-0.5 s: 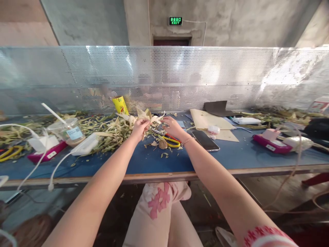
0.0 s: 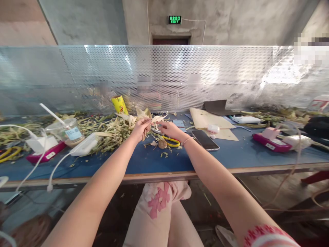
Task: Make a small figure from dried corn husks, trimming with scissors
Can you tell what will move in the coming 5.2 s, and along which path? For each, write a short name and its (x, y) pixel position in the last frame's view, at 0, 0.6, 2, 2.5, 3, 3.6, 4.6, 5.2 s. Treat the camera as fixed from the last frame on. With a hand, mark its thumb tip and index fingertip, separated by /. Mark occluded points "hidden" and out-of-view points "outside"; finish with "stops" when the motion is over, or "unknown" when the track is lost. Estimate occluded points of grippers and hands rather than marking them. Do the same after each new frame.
left hand: (152, 121)/(150, 121) (153, 122)/(151, 120) (153, 125)/(152, 125) (154, 126)/(155, 126) (156, 123)/(155, 125) (155, 124)/(153, 122) (159, 128)/(157, 126) (159, 129)/(158, 124)
right hand: (159, 128)/(155, 124) (160, 128)/(156, 119) (158, 127)/(162, 127) (158, 129)/(161, 131) (160, 125)/(161, 131) (159, 125)/(158, 128) (158, 124)/(156, 124) (159, 127)/(158, 125)

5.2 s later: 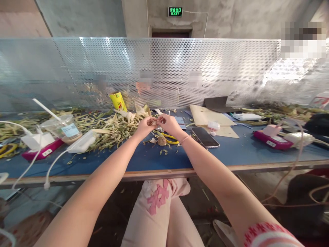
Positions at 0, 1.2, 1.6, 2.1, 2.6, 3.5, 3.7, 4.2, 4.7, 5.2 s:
pale corn husk figure: (157, 120) (158, 118) (159, 117) (159, 117) (158, 117) (156, 121) (156, 120) (155, 119) (151, 118) (149, 119)
left hand: (158, 126)/(157, 121) (159, 123)/(158, 120) (160, 124)/(159, 120) (159, 123)/(157, 121) (157, 124)/(154, 120) (157, 121)/(155, 122) (157, 117)/(155, 123) (151, 114)/(149, 121) (146, 112)/(145, 120) (140, 111)/(140, 119)
right hand: (158, 124)/(157, 122) (161, 123)/(161, 122) (164, 122)/(163, 120) (162, 121)/(161, 123) (157, 120)/(160, 122) (158, 120)/(158, 121) (158, 122)/(156, 122) (153, 125)/(159, 127) (153, 126)/(152, 131) (150, 129)/(148, 132)

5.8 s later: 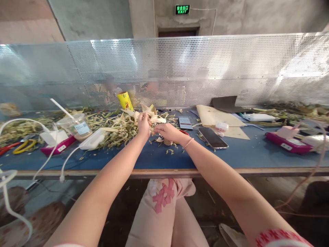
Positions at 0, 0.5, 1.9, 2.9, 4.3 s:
pale corn husk figure: (156, 121) (157, 123) (162, 125) (163, 129) (165, 129)
left hand: (147, 110)/(146, 119) (149, 111)/(148, 119) (161, 120)/(161, 120) (166, 120)/(164, 121) (165, 119)/(163, 120)
right hand: (155, 131)/(155, 136) (156, 134)/(156, 140) (163, 121)/(162, 121) (167, 120)/(165, 119) (165, 122)/(166, 123)

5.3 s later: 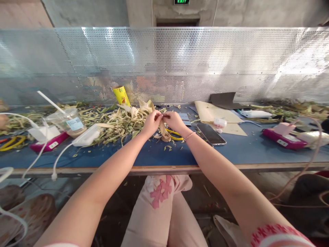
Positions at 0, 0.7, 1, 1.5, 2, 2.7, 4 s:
yellow-handled scissors: (173, 134) (173, 134) (173, 134) (173, 134) (173, 134) (173, 134) (167, 129)
pale corn husk figure: (162, 125) (158, 121) (157, 121) (153, 120) (150, 120) (162, 119) (146, 114)
left hand: (162, 116)/(161, 117) (157, 112)/(159, 114) (156, 111)/(157, 113) (153, 110)/(152, 114) unknown
right hand: (163, 119)/(160, 119) (168, 117)/(161, 116) (164, 116)/(161, 117) (162, 119)/(168, 123) (158, 125)/(165, 127) (167, 111)/(168, 114) (173, 129)/(173, 130)

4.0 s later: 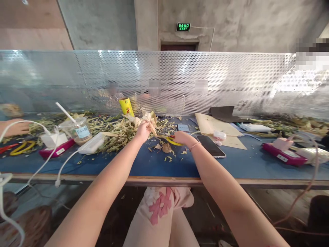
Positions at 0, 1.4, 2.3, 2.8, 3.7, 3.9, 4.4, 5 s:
yellow-handled scissors: (169, 139) (164, 132) stops
pale corn husk figure: (150, 124) (146, 121) (146, 121) (147, 121) (147, 121) (147, 121) (145, 119) (144, 119)
left hand: (150, 122)/(150, 121) (147, 120)/(145, 121) stops
right hand: (174, 140)/(174, 140) (164, 135)/(168, 133) (163, 134)/(168, 136) (162, 134)/(167, 137) (163, 134)/(166, 138) (162, 134)/(167, 138) (162, 135)/(168, 135) (160, 136)/(166, 140)

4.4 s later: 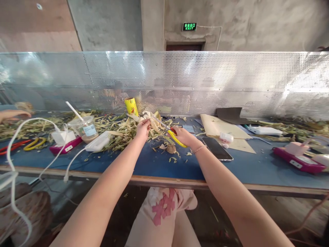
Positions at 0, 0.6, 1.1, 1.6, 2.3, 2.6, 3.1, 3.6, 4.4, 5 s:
yellow-handled scissors: (170, 132) (169, 134) (169, 133) (169, 133) (169, 132) (169, 132) (173, 127) (172, 126) (180, 122) (177, 123)
pale corn husk figure: (150, 119) (149, 119) (150, 118) (149, 118) (149, 118) (149, 118) (151, 125) (153, 123) (139, 120) (149, 127)
left hand: (151, 120)/(148, 121) (152, 120)/(149, 120) (153, 122)/(146, 121) (153, 121)/(146, 120) (151, 120)/(147, 120) (151, 120)/(147, 120) (150, 118)/(149, 121) (153, 118)/(155, 119) (145, 121)/(142, 117) (152, 132)/(151, 134)
right hand: (167, 135)/(173, 135) (165, 136)/(171, 140) (165, 136)/(171, 140) (165, 135)/(171, 139) (166, 134)/(174, 139) (166, 134)/(174, 139) (170, 129)/(175, 135) (164, 130)/(168, 131) (170, 126)/(176, 125) (170, 127)/(175, 127)

